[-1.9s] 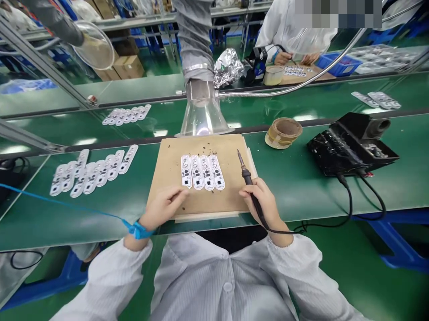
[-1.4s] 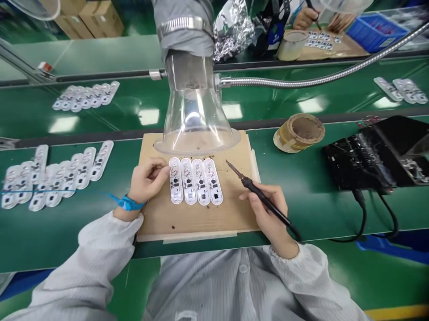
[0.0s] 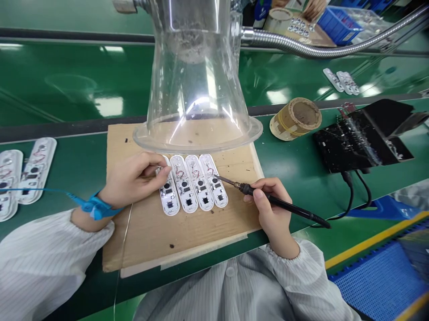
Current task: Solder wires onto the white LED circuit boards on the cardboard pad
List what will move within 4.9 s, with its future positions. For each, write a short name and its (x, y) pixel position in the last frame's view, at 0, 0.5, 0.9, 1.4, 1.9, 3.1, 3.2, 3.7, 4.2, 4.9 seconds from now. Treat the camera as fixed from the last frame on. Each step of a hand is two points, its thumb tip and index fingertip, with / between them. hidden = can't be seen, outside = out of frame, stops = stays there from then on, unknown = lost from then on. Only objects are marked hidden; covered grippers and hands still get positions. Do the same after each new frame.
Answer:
black soldering iron: (268, 197) (272, 199) (264, 198) (262, 199) (261, 214) (257, 205) (255, 206) (247, 206) (239, 216) (248, 205)
thin solder wire: (131, 210) (131, 210) (131, 210) (131, 210) (129, 211) (127, 214) (127, 214) (127, 213) (127, 213) (115, 210)
left hand: (167, 168)/(159, 176) (163, 165)/(158, 171) (164, 166)/(158, 173) (165, 165)/(160, 170) (156, 160)/(153, 163) (159, 162)/(157, 167) (158, 161)/(155, 167) (161, 164)/(160, 169) (160, 164)/(160, 169) (143, 159)/(142, 164)
right hand: (253, 188)/(253, 189) (262, 188)/(258, 190) (252, 187)/(250, 191) (249, 190)/(248, 192) (246, 205)/(246, 205) (243, 192)/(240, 194) (241, 193)/(239, 195) (231, 196)/(232, 194) (225, 204)/(224, 205) (237, 190)/(234, 193)

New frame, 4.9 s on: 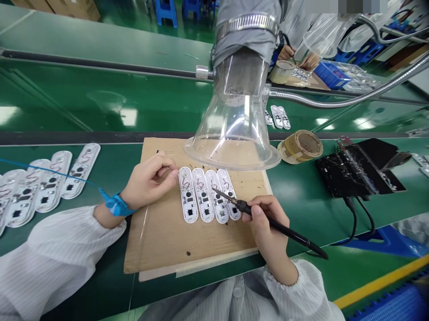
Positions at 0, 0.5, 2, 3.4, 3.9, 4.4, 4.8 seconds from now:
black soldering iron: (263, 218) (251, 214) (243, 217) (233, 216) (230, 217) stops
thin solder wire: (147, 212) (147, 213) (146, 213) (136, 209) stops
left hand: (174, 170)/(173, 174) (179, 174)/(179, 177) (180, 176)/(180, 180) (170, 173)/(168, 178) (171, 175)/(172, 180) (170, 174)/(168, 179) (169, 174)/(168, 179)
right hand: (253, 204)/(249, 207) (238, 203)/(238, 205) (231, 208)/(232, 209) (221, 210)/(222, 207) (219, 210)/(221, 208) (220, 212)/(222, 210) (218, 214)/(220, 210)

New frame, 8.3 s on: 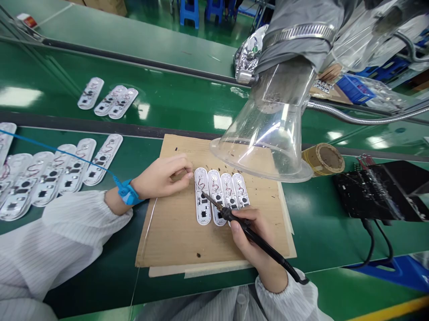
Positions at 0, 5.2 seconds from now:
left hand: (190, 173)/(188, 177) (142, 123)/(133, 122)

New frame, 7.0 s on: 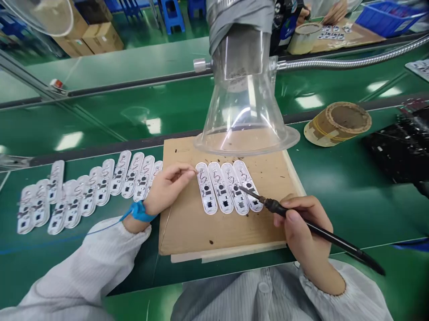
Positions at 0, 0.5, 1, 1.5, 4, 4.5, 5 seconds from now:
black soldering iron: (294, 218) (261, 206) (247, 207) (243, 208) (342, 198) (317, 205) (333, 205)
thin solder wire: (169, 214) (185, 186) (186, 190) (186, 189) hidden (156, 213) (153, 212)
brown cardboard pad: (227, 193) (227, 193) (227, 193) (227, 193) (222, 190) (219, 186) (220, 196)
left hand: (194, 172)/(192, 173) (183, 187)/(178, 192) (184, 192)/(178, 198) (184, 190)/(179, 198) unknown
right hand: (287, 209)/(284, 208) (250, 197)/(250, 197) (236, 203)/(236, 200) (232, 202)/(232, 200) (319, 196)/(316, 189) (296, 210)/(299, 196) (311, 216)/(318, 202)

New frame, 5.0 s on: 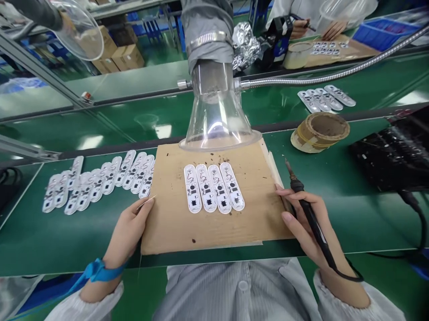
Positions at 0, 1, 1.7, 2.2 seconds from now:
black soldering iron: (303, 203) (305, 182) (283, 157) (310, 192)
brown cardboard pad: (212, 196) (210, 176) (206, 151) (216, 189)
left hand: (155, 196)/(158, 200) (166, 166)/(169, 174) (162, 148)/(166, 153) unknown
right hand: (284, 214)/(291, 200) (288, 175)/(287, 166) (272, 147)/(269, 138) (293, 182)/(289, 174)

